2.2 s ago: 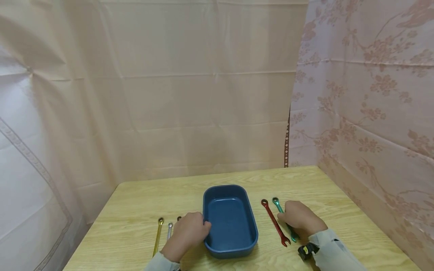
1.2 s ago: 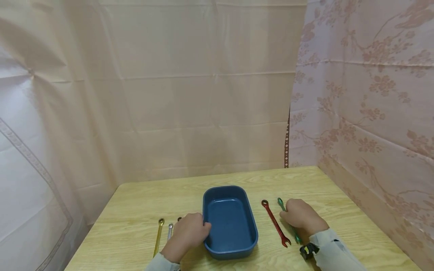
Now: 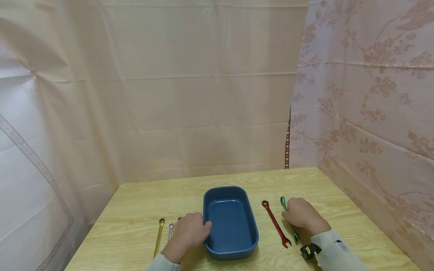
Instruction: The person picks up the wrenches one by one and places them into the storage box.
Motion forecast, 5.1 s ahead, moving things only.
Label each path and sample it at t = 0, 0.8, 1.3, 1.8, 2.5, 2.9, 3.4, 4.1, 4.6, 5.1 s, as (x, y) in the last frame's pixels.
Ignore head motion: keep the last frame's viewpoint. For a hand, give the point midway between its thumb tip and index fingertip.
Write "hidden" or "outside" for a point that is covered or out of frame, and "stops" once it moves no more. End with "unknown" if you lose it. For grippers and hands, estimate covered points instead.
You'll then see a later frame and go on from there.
green combination wrench: (290, 220) (289, 219) (287, 216) (286, 213) (281, 208) (279, 207) (275, 204) (270, 203) (265, 203) (261, 203)
left hand: (206, 227) (205, 216) (205, 216) (205, 215) (206, 210) (206, 210) (208, 214) stops
right hand: (289, 215) (288, 213) (286, 212) (285, 209) (281, 205) (280, 203) (276, 200) (271, 200) (265, 201) (263, 199)

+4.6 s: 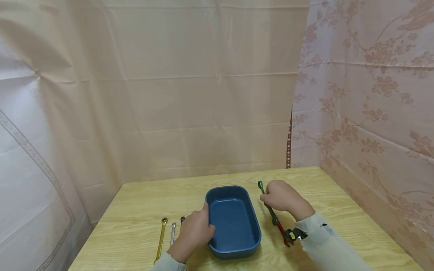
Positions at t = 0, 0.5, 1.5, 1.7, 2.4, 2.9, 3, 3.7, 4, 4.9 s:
green combination wrench: (267, 202) (264, 203) (257, 203) (256, 203) (252, 205) (248, 206) (247, 206) (244, 207) (240, 207) hidden
right hand: (267, 201) (265, 199) (257, 200) (256, 200) (251, 201) (247, 201) (246, 202) (242, 203) (240, 202) (235, 205)

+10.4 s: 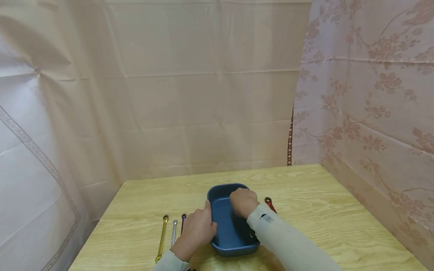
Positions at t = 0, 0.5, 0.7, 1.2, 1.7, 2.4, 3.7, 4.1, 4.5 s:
right hand: (239, 209) (238, 208) (238, 207) (237, 205) (240, 206) (245, 208) (257, 200) (261, 199) (264, 199)

